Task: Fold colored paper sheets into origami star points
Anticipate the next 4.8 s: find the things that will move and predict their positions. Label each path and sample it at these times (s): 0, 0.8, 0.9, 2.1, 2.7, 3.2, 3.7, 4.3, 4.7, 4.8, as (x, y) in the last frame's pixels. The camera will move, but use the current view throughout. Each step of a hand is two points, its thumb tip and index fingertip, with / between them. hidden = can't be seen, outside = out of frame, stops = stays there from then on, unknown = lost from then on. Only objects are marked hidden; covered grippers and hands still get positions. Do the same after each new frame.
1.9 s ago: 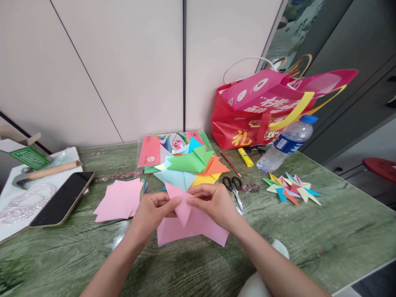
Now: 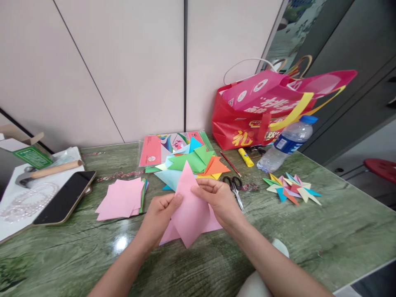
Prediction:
pink origami paper: (189, 210) (182, 244) (180, 243) (189, 231) (164, 185) (166, 178) (177, 173) (180, 219) (188, 222) (188, 222)
left hand: (186, 195)/(184, 215) (189, 212)/(167, 225) (189, 212)/(166, 225) (189, 207)/(172, 224) (146, 178)/(150, 179) (153, 178)/(157, 174) (168, 201)/(173, 174) (181, 212)/(186, 207) (196, 210)/(194, 210) (193, 205)/(190, 210)
right hand: (193, 189)/(193, 183) (194, 193)/(196, 177) (195, 190)/(198, 175) (190, 194)/(193, 178) (193, 186)/(187, 179) (188, 198)/(189, 190) (204, 174)/(206, 172) (194, 184)/(195, 175) (193, 183)/(192, 179) (191, 187)/(191, 179)

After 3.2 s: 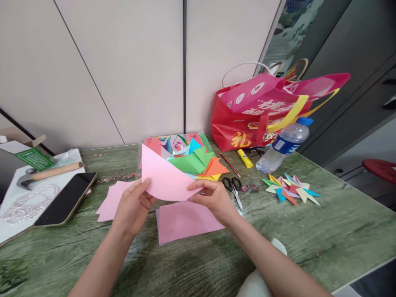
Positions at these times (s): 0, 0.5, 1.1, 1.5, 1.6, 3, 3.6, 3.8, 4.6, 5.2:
pink origami paper: (166, 179) (177, 173) (180, 220) (188, 222) (188, 222) (189, 217) (189, 217) (188, 217) (191, 222) (192, 221)
left hand: (154, 179)/(157, 175) (168, 201)/(173, 175) (181, 212)/(186, 207) (195, 211)/(193, 211) (192, 205)/(189, 210) (193, 203)/(191, 210) (194, 205)/(193, 208) (194, 204)/(192, 207) (193, 206)/(192, 214) (193, 206)/(195, 211)
right hand: (187, 198)/(189, 190) (203, 175)/(206, 173) (194, 185)/(195, 176) (193, 184)/(192, 180) (191, 188)/(191, 180) (189, 193)/(190, 188) (190, 194)/(190, 188) (187, 197)/(190, 189) (192, 194)/(193, 183) (192, 193)/(194, 182)

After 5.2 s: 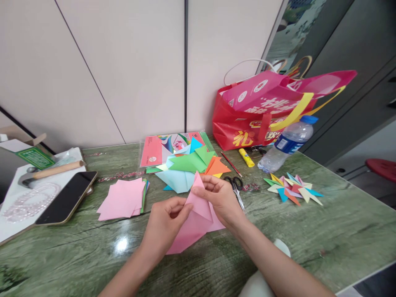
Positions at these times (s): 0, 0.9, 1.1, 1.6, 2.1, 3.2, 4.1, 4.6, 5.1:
pink origami paper: (193, 221) (193, 223) (192, 223) (193, 223) (193, 223) (191, 227) (191, 228) (193, 228) (189, 229)
right hand: (194, 192)/(195, 181) (193, 194)/(195, 181) (192, 196)/(195, 182) (192, 195)/(194, 182) (193, 195)/(194, 183) (199, 182)/(201, 178) (201, 179)/(199, 182) (203, 178)/(203, 185) (201, 179)/(202, 178)

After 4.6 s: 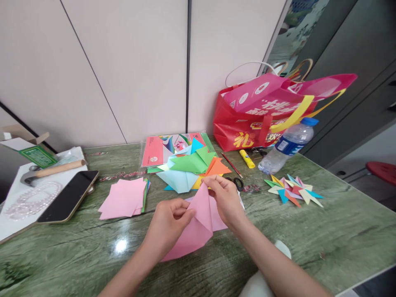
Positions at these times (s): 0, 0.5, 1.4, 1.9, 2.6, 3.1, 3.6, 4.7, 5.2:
pink origami paper: (194, 228) (190, 228) (190, 224) (187, 230) (187, 229) (181, 222) (177, 217) (187, 225) (190, 224)
left hand: (198, 211)/(197, 217) (195, 208)/(195, 214) (194, 207)/(192, 210) (194, 207)/(193, 217) (195, 205)/(190, 218) (185, 196)/(179, 210) (181, 192)/(178, 202) (191, 198)/(188, 208) (195, 203)/(189, 216)
right hand: (205, 179)/(205, 185) (202, 179)/(203, 178) (194, 191)/(195, 188) (191, 194)/(192, 190) (192, 193)/(191, 187) (184, 203)/(189, 197) (188, 198)/(192, 197) (196, 186)/(200, 198) (196, 185)/(199, 197)

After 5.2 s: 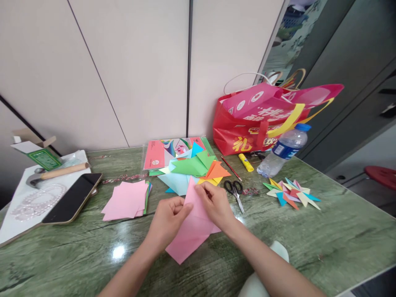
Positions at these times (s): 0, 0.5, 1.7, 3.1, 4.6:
pink origami paper: (191, 224) (195, 231) (196, 235) (193, 167) (193, 167)
pink origami paper: (216, 229) (216, 229) (216, 229) (216, 229) (182, 213)
left hand: (196, 203)/(190, 216) (201, 207)/(193, 218) (202, 209)/(193, 221) (170, 223)/(173, 211) (177, 192)/(174, 196)
right hand: (197, 186)/(200, 198) (200, 184)/(201, 197) (198, 183)/(201, 194) (199, 184)/(199, 172) (179, 242)/(179, 220)

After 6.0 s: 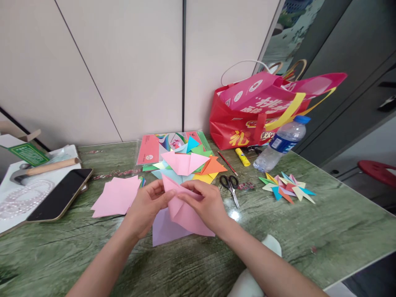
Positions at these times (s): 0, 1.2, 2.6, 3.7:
left hand: (177, 189)/(177, 182) (177, 192)/(168, 186) (176, 191)/(167, 188) (170, 186)/(167, 185)

